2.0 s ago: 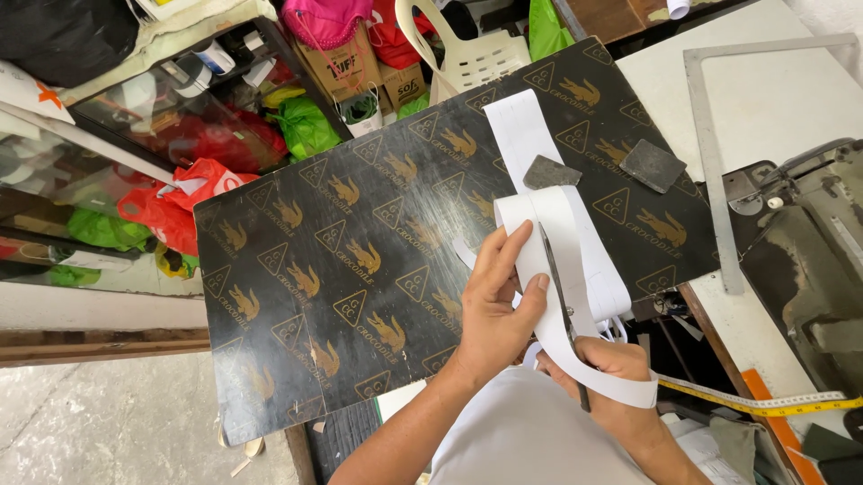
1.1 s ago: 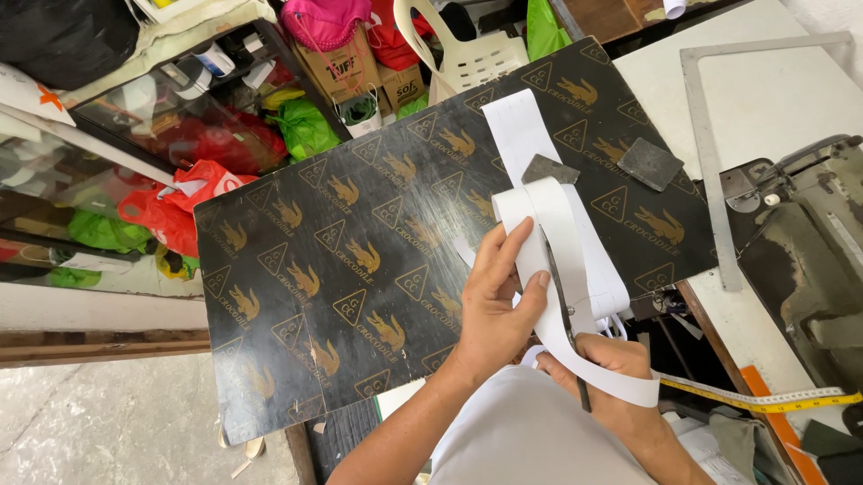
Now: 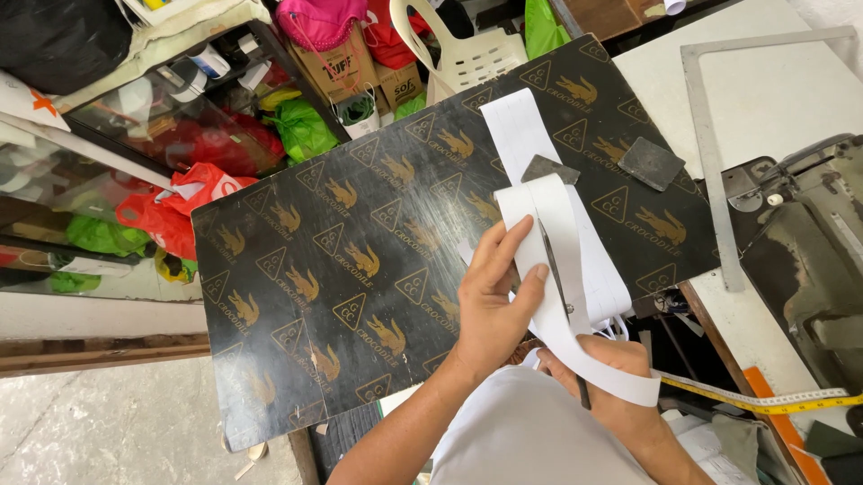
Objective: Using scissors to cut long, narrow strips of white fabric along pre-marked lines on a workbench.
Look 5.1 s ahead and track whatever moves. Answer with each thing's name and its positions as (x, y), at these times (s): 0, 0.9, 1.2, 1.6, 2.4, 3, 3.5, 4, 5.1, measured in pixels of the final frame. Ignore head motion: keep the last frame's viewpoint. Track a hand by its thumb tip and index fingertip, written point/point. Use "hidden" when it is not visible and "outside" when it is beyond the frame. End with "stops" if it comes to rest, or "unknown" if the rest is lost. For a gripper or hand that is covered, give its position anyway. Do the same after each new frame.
metal scissors with black handles: (566, 311) (565, 307) (566, 310) (567, 309) (569, 306) (568, 332) (551, 350) (630, 226) (635, 223)
narrow white fabric strips: (550, 273) (549, 272) (551, 277) (553, 287) (553, 299) (568, 314) (534, 245) (606, 230) outside
left hand: (538, 269)/(528, 223) (540, 271)/(528, 225) (539, 265)/(530, 221) (540, 275)/(532, 226) (543, 272)/(538, 223) (548, 258)/(568, 239) (437, 192)/(452, 190) (472, 208)/(488, 214) outside
right hand: (541, 354)/(547, 369) (540, 352)/(546, 367) (539, 357)/(580, 381) (542, 353)/(546, 368) (540, 352)/(552, 368) (544, 354)/(570, 380) (554, 405)/(609, 407) (610, 258)/(633, 268) outside

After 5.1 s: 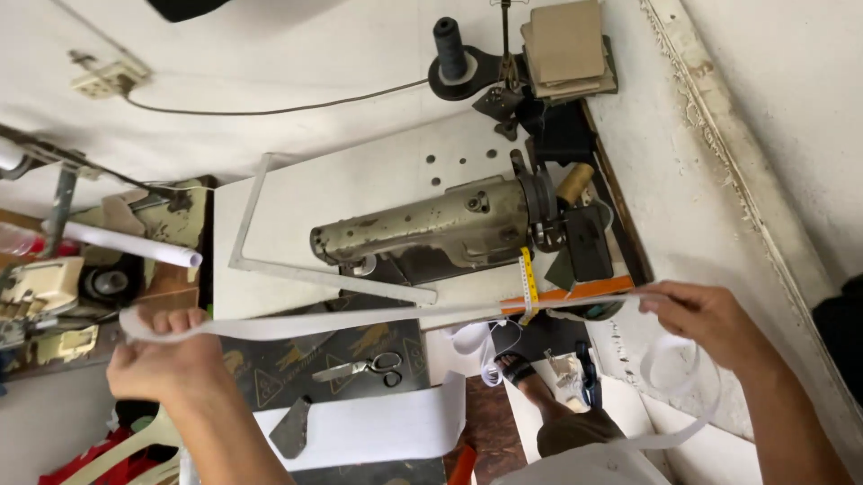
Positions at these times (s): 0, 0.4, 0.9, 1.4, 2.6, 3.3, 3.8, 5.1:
metal scissors with black handles: (361, 366) (361, 366) (361, 366) (353, 366) (368, 418) outside outside outside
narrow white fabric strips: (405, 314) (419, 149) (275, 195) hidden hidden hidden hidden hidden
wide white fabric with marked lines: (361, 431) (361, 431) (361, 431) (361, 431) (312, 428) outside outside outside
left hand: (130, 343)/(136, 338) (218, 211)/(221, 214) (259, 181)/(293, 179) outside (350, 453)/(332, 447) outside outside outside
right hand: (653, 304)/(632, 296) (594, 148)/(595, 152) (478, 312)/(477, 305) (392, 376)/(375, 365) (403, 426)/(405, 436) outside outside outside

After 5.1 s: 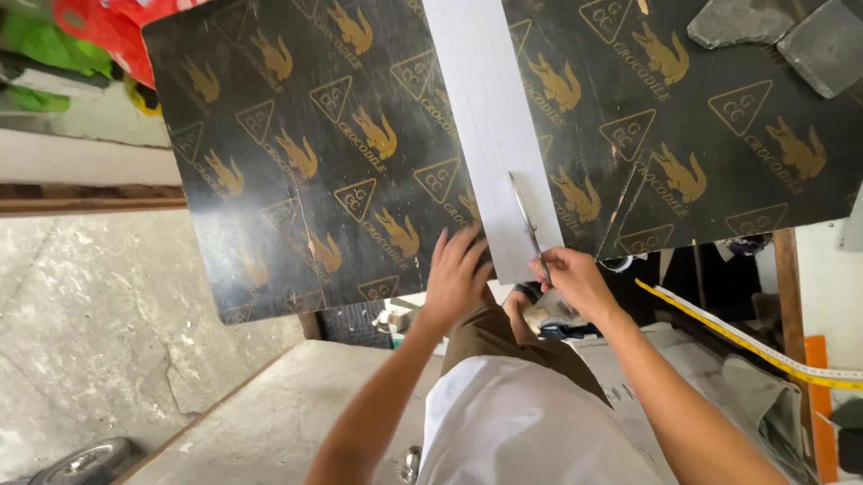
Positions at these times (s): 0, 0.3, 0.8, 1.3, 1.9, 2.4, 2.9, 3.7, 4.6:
metal scissors with black handles: (530, 230) (595, 278) (559, 280) (552, 275) (553, 278) (551, 275) (550, 272) (544, 259) (537, 233)
wide white fabric with marked lines: (488, 115) (508, 123) (511, 158) (517, 175) stops
left hand: (491, 263)/(487, 240) (505, 194)/(499, 165) (520, 238)/(515, 200) (520, 234)/(518, 199) (522, 233)/(516, 198) (520, 233)/(506, 194) stops
right hand: (533, 265)/(533, 268) (574, 309)/(588, 330) (543, 317)/(554, 326) (540, 322)/(554, 324) (539, 321)/(558, 325) (539, 319)/(565, 332) (537, 315)/(558, 329) (527, 299)/(548, 312) (516, 267)/(537, 282)

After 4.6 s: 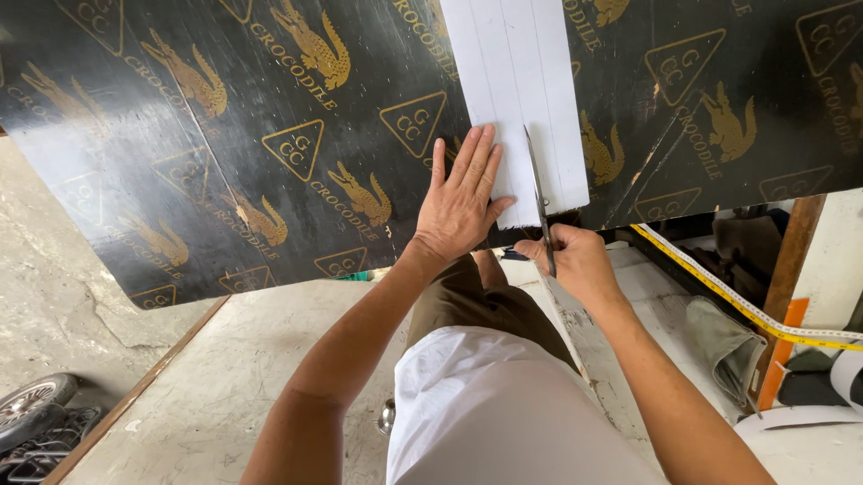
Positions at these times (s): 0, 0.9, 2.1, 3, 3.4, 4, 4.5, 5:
metal scissors with black handles: (541, 199) (536, 188) (529, 200) (529, 176) (528, 163) (533, 169) (527, 180) (524, 169)
wide white fabric with marked lines: (519, 101) (515, 93) (511, 90) (512, 78) (510, 70) (511, 65) (507, 78) (505, 74)
left hand: (517, 200)/(503, 144) (499, 111)/(486, 60) (496, 152)/(490, 101) (497, 157)/(491, 106) (499, 158)/(491, 107) (490, 56)/outside (491, 88)/(480, 35) (490, 95)/(480, 43)
right hand: (513, 243)/(536, 260) (510, 232)/(544, 258) (507, 244)/(533, 266) (502, 220)/(528, 240) (503, 209)/(524, 230) (530, 234)/(529, 239) (538, 245)/(559, 242) (529, 229)/(532, 236)

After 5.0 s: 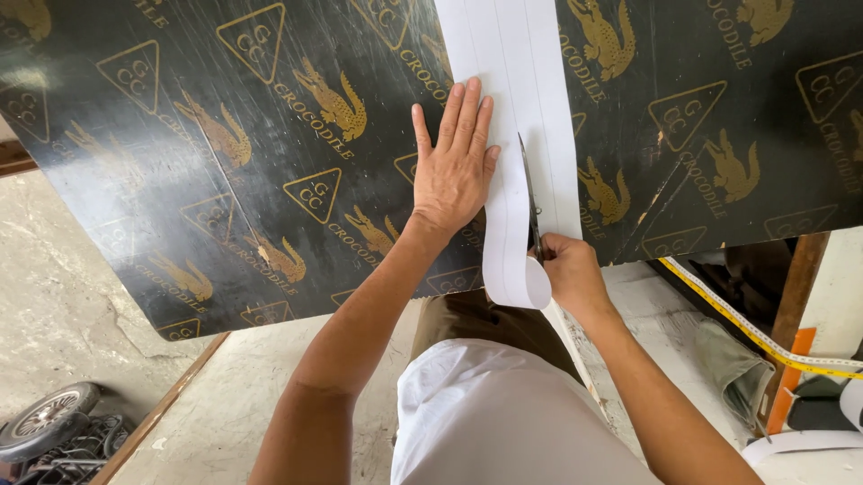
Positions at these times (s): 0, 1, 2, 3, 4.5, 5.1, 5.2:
metal scissors with black handles: (533, 209) (531, 199) (529, 170) (522, 138) (548, 259) (545, 240) (545, 238)
wide white fabric with marked lines: (514, 121) (514, 112) (510, 91) (506, 76) (526, 158) (521, 149) (522, 148)
left hand: (499, 144)/(489, 97) (500, 159)/(496, 109) (502, 160)/(495, 111) (501, 162)/(495, 113) (509, 192)/(507, 142) stops
right hand: (538, 265)/(541, 275) (521, 238)/(534, 260) (506, 210)/(532, 235) (493, 181)/(523, 209) (524, 296)/(553, 317) (516, 277)/(549, 299) (518, 277)/(550, 299)

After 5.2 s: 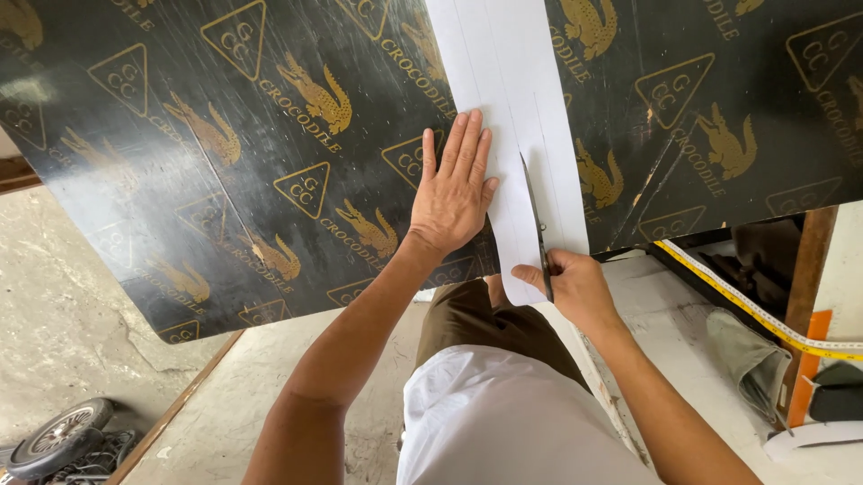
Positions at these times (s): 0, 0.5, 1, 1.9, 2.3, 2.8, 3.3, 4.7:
metal scissors with black handles: (539, 226) (534, 211) (534, 200) (527, 171) (524, 155) (543, 233) (545, 237) (544, 216)
wide white fabric with marked lines: (511, 135) (512, 131) (512, 119) (506, 105) (503, 99) (506, 118) (518, 134) (519, 130)
right hand: (514, 267)/(548, 289) (509, 253)/(546, 274) (511, 243)/(545, 265) (503, 213)/(537, 236) (500, 199)/(533, 222) (524, 274)/(552, 290) (524, 280)/(558, 298) (520, 257)/(554, 281)

